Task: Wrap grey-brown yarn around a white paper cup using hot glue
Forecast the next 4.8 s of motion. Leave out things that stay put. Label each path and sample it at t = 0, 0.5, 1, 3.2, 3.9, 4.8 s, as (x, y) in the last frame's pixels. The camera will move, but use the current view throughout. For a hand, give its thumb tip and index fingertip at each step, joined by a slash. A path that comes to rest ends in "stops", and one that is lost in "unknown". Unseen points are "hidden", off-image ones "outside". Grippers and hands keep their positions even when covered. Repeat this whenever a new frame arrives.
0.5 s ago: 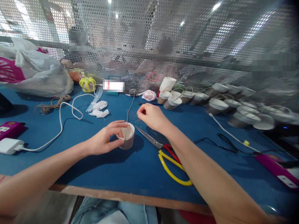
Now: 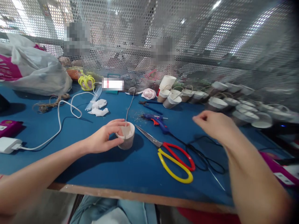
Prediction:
yarn-wrapped paper cup: (126, 136) (127, 141) (125, 138) (132, 141) (129, 141) (128, 142)
grey-brown yarn strand: (128, 108) (130, 111) (143, 120) (135, 114) (138, 118) (135, 118)
left hand: (123, 140)/(121, 141) (124, 143)/(123, 143) (123, 133)/(126, 132) (123, 140)/(126, 138) (128, 140)/(127, 139) (128, 142)/(127, 139)
right hand: (193, 117)/(192, 119) (125, 120)/(126, 125) (150, 112)/(149, 117) (137, 123)/(135, 130) (138, 125)/(138, 129) (135, 127)/(135, 130)

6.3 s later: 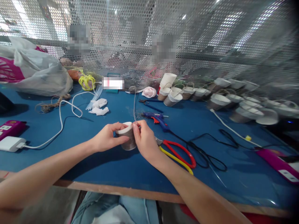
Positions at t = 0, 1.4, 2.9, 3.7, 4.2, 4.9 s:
yarn-wrapped paper cup: (127, 137) (128, 136) (125, 130) stops
blue hot glue gun: (157, 118) (157, 118) (153, 133) stops
grey-brown yarn strand: (135, 113) (129, 106) stops
left hand: (129, 138)/(131, 132) (125, 133)/(120, 136) (123, 127)/(124, 127) (123, 127)/(124, 128) (124, 128)/(122, 130) (122, 128)/(118, 133)
right hand: (134, 124)/(133, 127) (160, 125)/(161, 125) (147, 141)/(141, 142) (146, 139)/(141, 140) (147, 137)/(145, 142) (145, 137)/(147, 143)

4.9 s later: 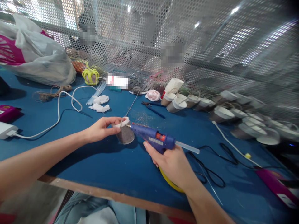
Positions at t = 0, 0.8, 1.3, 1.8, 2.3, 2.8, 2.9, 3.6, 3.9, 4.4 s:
blue hot glue gun: (154, 138) (152, 139) (157, 134) (156, 134) (156, 134) (158, 132) (158, 132) (157, 134) (157, 131) (157, 131)
right hand: (146, 142)/(147, 148) (144, 144)/(144, 148) (148, 139)/(155, 152) (147, 139)/(156, 153) (148, 140)/(158, 156) (148, 138)/(158, 154) (148, 138)/(159, 155) (148, 139)/(159, 156) (149, 136)/(157, 151) (149, 136)/(157, 152)

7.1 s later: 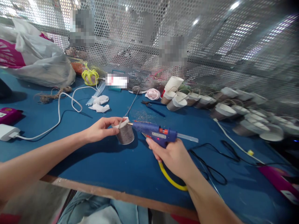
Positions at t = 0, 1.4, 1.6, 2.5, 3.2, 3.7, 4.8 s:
yarn-wrapped paper cup: (125, 132) (126, 139) (125, 138) (123, 135) (118, 130) (121, 134) (128, 143)
blue hot glue gun: (156, 133) (160, 124) stops
grey-brown yarn strand: (131, 106) (132, 109) (139, 113) (145, 123) (141, 124) (144, 124) (141, 118)
left hand: (122, 130)/(115, 132) (123, 143)/(122, 145) (122, 138)/(122, 140) (123, 129)/(121, 130) (119, 127)/(116, 128) (121, 130)/(121, 130) (120, 136)/(118, 136)
right hand: (147, 138)/(157, 153) (130, 114)/(129, 122) (137, 109)/(137, 115) (156, 117)/(155, 122) (155, 117)/(155, 122) (155, 116)/(155, 122) (143, 122)/(142, 128)

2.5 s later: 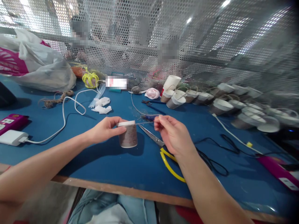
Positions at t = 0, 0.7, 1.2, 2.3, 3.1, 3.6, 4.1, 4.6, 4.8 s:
yarn-wrapped paper cup: (128, 134) (123, 130) (126, 133) (134, 141) (137, 140) (135, 138) stops
grey-brown yarn strand: (149, 122) (144, 122) (147, 123) (145, 117) (144, 116) stops
left hand: (127, 128)/(125, 130) (123, 127)/(120, 128) (126, 130)/(126, 130) (126, 135)/(124, 136) (130, 140)/(132, 138) (136, 141)/(131, 141) (132, 139)/(128, 138) (135, 143)/(132, 141) (136, 140)/(131, 140)
right hand: (158, 115)/(158, 120) (157, 115)/(157, 120) (157, 115)/(157, 121) (146, 121)/(145, 127) (141, 122)/(138, 129) (141, 121)/(140, 127) (143, 122)/(142, 128) (142, 123)/(142, 129) (141, 123)/(140, 128)

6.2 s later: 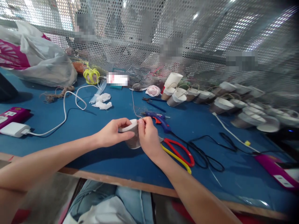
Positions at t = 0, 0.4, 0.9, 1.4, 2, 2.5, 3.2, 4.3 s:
yarn-wrapped paper cup: (132, 135) (132, 134) (134, 133) (138, 140) (134, 131) (132, 126) stops
blue hot glue gun: (160, 119) (160, 119) hidden hidden (156, 117) (168, 110) (157, 134) (157, 130)
grey-brown yarn strand: (135, 112) (134, 112) (143, 111) (134, 100) stops
left hand: (134, 134)/(132, 132) (131, 132)/(128, 134) (131, 131)/(127, 132) (133, 136)/(127, 136) (131, 129)/(124, 130) (130, 124)/(123, 126) stops
right hand: (140, 120)/(140, 124) (139, 122)/(138, 124) (143, 115)/(142, 116) (148, 106)/(145, 109) (159, 121)/(161, 121) (159, 116)/(158, 118) (150, 136)/(148, 138) (151, 132)/(147, 133)

